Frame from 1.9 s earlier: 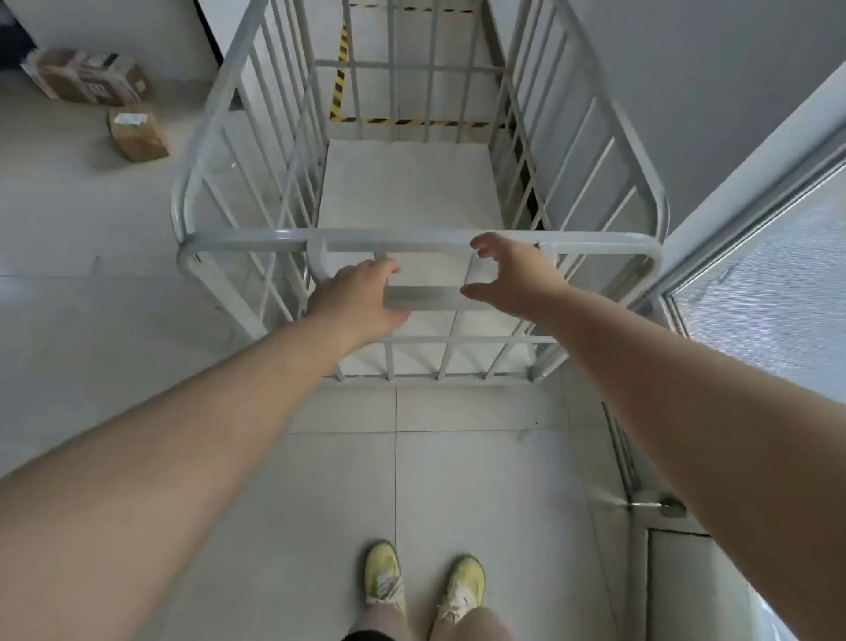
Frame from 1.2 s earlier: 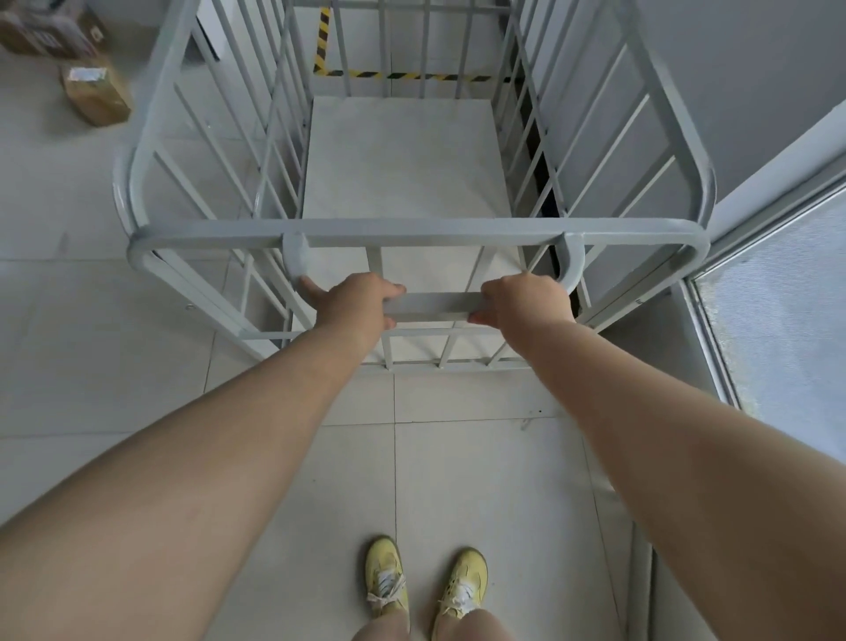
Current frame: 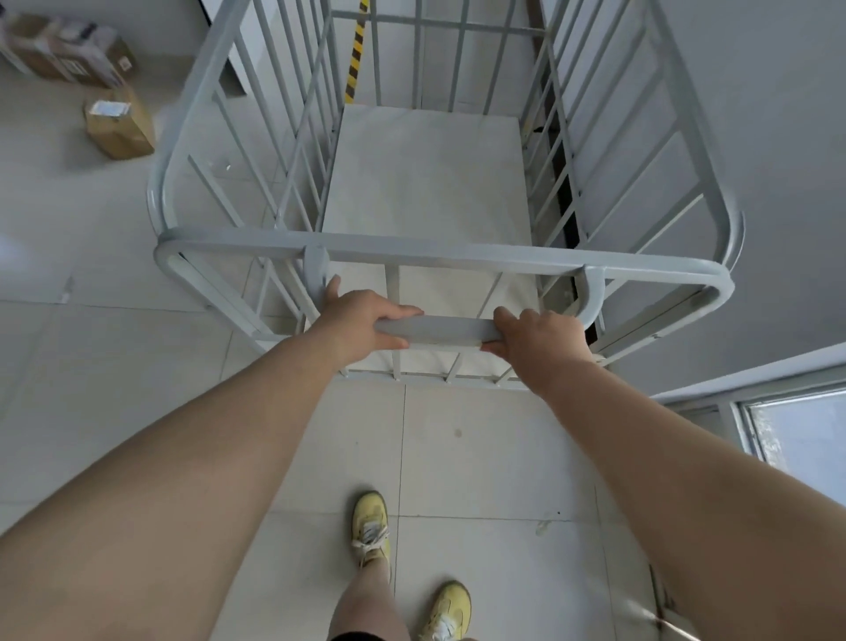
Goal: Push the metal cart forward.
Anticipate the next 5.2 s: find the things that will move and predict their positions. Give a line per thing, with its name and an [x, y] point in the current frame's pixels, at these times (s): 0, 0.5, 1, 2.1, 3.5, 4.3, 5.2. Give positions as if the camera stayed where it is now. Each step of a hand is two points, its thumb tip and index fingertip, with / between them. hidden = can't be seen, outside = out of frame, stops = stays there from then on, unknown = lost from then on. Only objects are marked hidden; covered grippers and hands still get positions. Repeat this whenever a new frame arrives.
white metal cage cart: [428, 211] [404, 126] [409, 54] outside outside outside outside
left hand: [410, 333]/[419, 301] [400, 250]/[413, 228] [398, 169]/[412, 147] [396, 32]/[383, 33] outside outside outside
right hand: [481, 335]/[505, 317] [461, 246]/[487, 235] [454, 159]/[474, 151] [454, 63]/[472, 43] outside outside outside

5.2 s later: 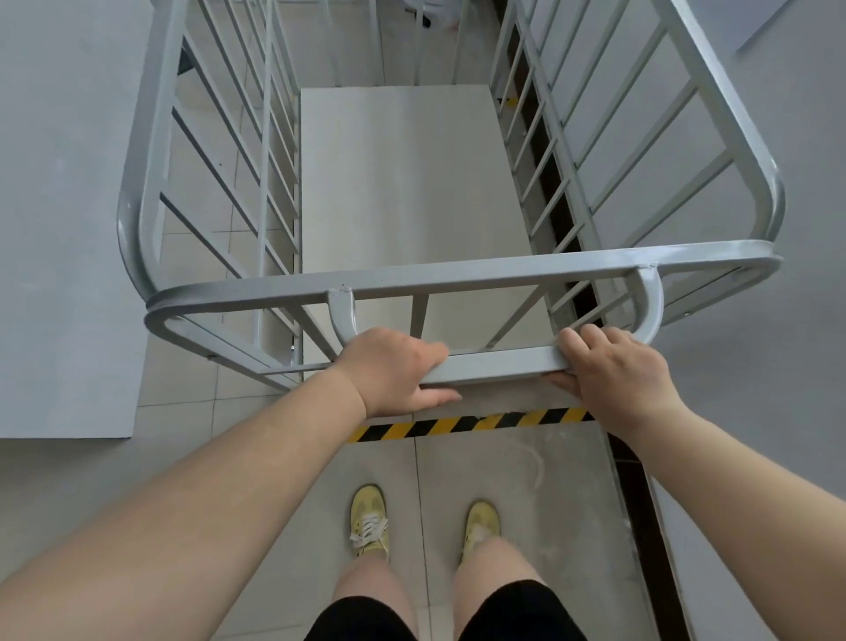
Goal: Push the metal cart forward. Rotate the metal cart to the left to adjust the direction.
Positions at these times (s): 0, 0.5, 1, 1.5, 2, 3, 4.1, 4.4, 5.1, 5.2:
white metal cage cart: [415, 211] [420, 202] [316, 207] [308, 215] [331, 214] [264, 170] [290, 188] [290, 178] [289, 164] [290, 166]
left hand: [459, 384]/[431, 357] [376, 315]/[347, 286] [149, 346]/[115, 308] [188, 356]/[166, 305] [183, 352]/[179, 313] [149, 196]/[170, 148] [206, 204]/[253, 196] [222, 197]/[257, 200] [248, 231]/[268, 211] [246, 232]/[266, 211]
right hand: [549, 371]/[582, 358] [434, 285]/[450, 244] [296, 323]/[293, 259] [396, 298]/[376, 281] [374, 313]/[386, 280] [208, 230]/[247, 209] [242, 255]/[287, 231] [246, 261]/[279, 243] [243, 265]/[284, 260] [244, 264]/[284, 258]

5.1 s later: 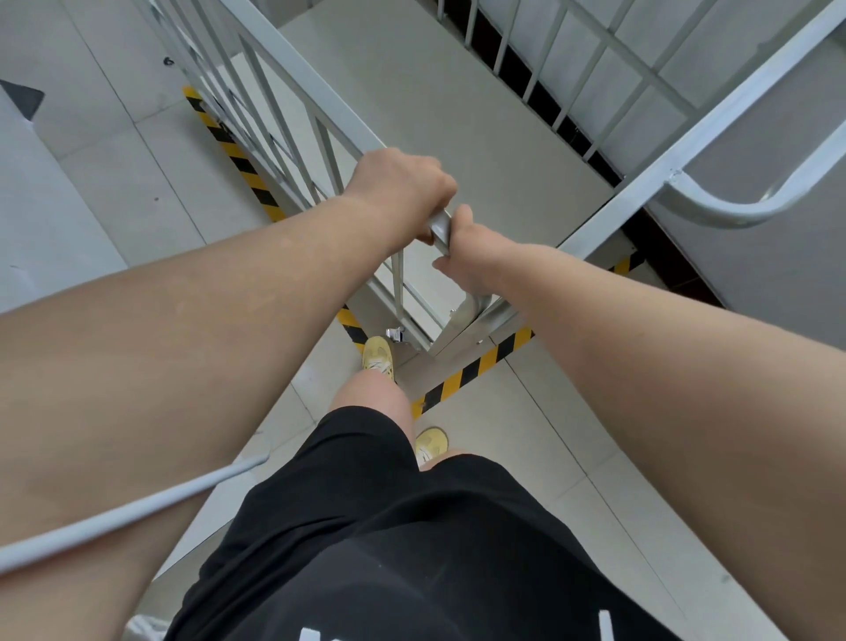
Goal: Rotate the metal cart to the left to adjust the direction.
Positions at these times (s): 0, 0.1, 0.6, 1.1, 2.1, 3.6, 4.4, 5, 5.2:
white metal cage cart: [443, 126] [444, 127] [436, 127] [444, 125] [393, 104] [340, 62] [361, 51] [355, 44] [349, 38]
left hand: [428, 219]/[431, 189] [427, 221]/[428, 190] [424, 222]/[424, 189] [428, 223]/[429, 192] [367, 171]/[382, 128] [363, 120]/[360, 115] [373, 146]/[370, 132] [375, 142]/[370, 129] [377, 140]/[372, 127]
right hand: [434, 257]/[456, 234] [433, 255]/[455, 232] [431, 254]/[451, 229] [437, 258]/[456, 236] [395, 201]/[415, 195] [401, 190]/[420, 195] [406, 184]/[426, 188] stops

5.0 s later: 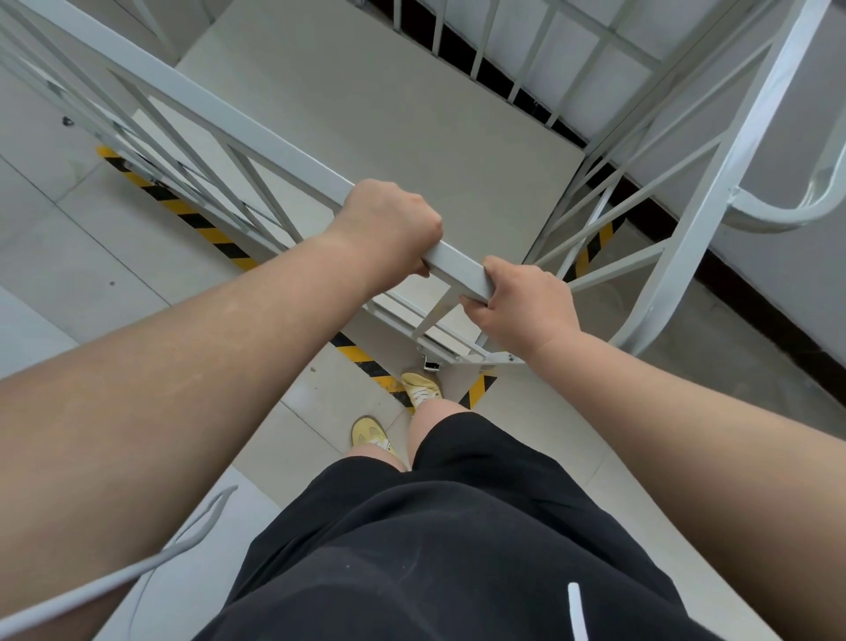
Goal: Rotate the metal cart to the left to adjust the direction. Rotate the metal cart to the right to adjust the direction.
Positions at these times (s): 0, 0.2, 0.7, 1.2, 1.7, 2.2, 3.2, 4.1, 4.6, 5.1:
white metal cage cart: [377, 152] [368, 148] [376, 171] [536, 236] [652, 215] [737, 125] [749, 129] [753, 43] [769, 42] [788, 44]
left hand: [422, 252]/[409, 235] [426, 251]/[412, 234] [428, 285]/[452, 231] [598, 331]/[586, 283] [766, 301]/[750, 240] outside/[815, 142] [769, 282]/[768, 283] [778, 151]/[745, 149] [786, 174]/[761, 174] [795, 206]/[792, 216]
right hand: [463, 288]/[481, 282] [465, 289]/[484, 284] [468, 286]/[486, 286] [594, 325]/[589, 273] [784, 262]/[777, 210] outside/[844, 91] [780, 253]/[779, 220] [831, 30]/[811, 13] [834, 66]/[814, 47] [824, 105]/[797, 97]

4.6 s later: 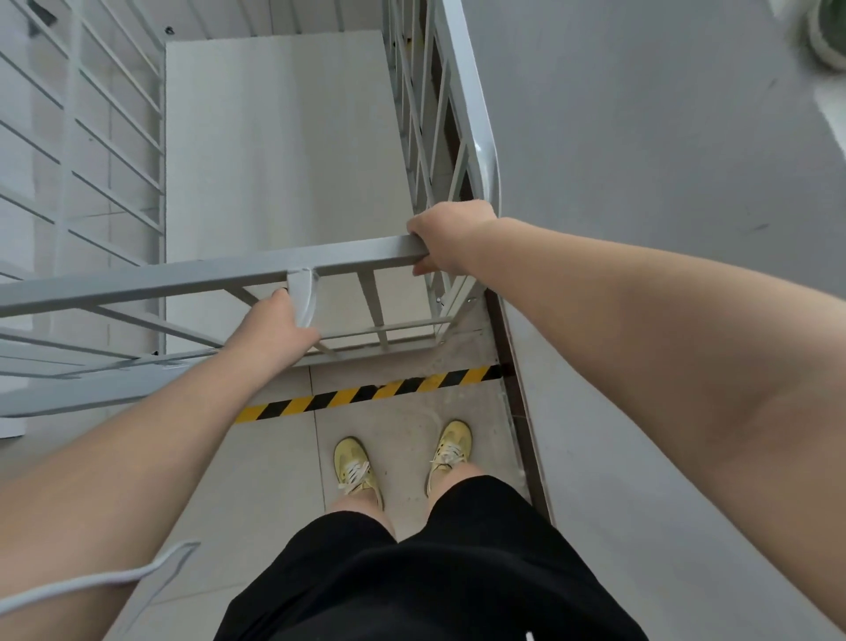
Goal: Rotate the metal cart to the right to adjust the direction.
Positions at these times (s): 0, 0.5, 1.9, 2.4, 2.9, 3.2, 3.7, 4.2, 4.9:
white metal cage cart: [293, 185] [289, 192] [305, 155] [304, 143] [304, 137] [298, 138] [292, 114] [312, 111] [317, 138]
left hand: [308, 328]/[296, 316] [248, 347]/[214, 346] [410, 254]/[387, 278] [427, 182]/[377, 143] [414, 198]/[390, 172] [419, 194]/[394, 174] [416, 193]/[396, 179] [419, 199]/[391, 186] [415, 199]/[387, 183]
right hand: [411, 266]/[421, 243] [359, 287]/[360, 269] [402, 251]/[423, 210] [396, 158]/[380, 150] [422, 168]/[407, 167] [414, 158]/[403, 164] [406, 165]/[402, 170] stops

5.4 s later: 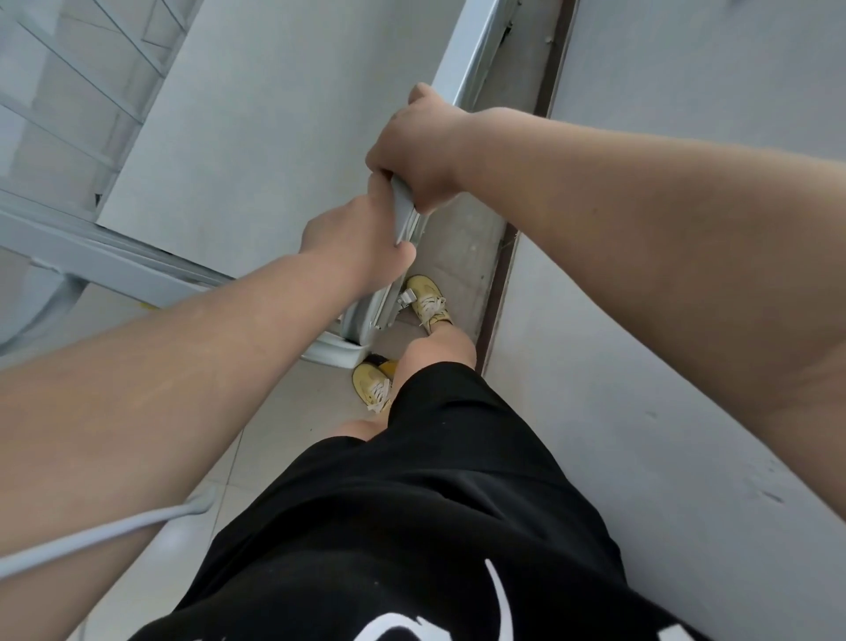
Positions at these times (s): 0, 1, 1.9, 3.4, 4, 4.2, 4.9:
white metal cage cart: [291, 106] [284, 114] [270, 109] [293, 20] [283, 53] [280, 55] [271, 54]
left hand: [393, 233]/[374, 182] [392, 230]/[371, 182] [389, 230]/[371, 190] [375, 197]/[354, 162] [376, 192]/[357, 157] [378, 192]/[358, 155] [370, 202]/[353, 165]
right hand: [413, 178]/[401, 177] [411, 175]/[398, 178] [409, 177]/[396, 183] [396, 148]/[379, 155] [393, 136]/[375, 148] [395, 137]/[379, 148] [389, 150]/[369, 159]

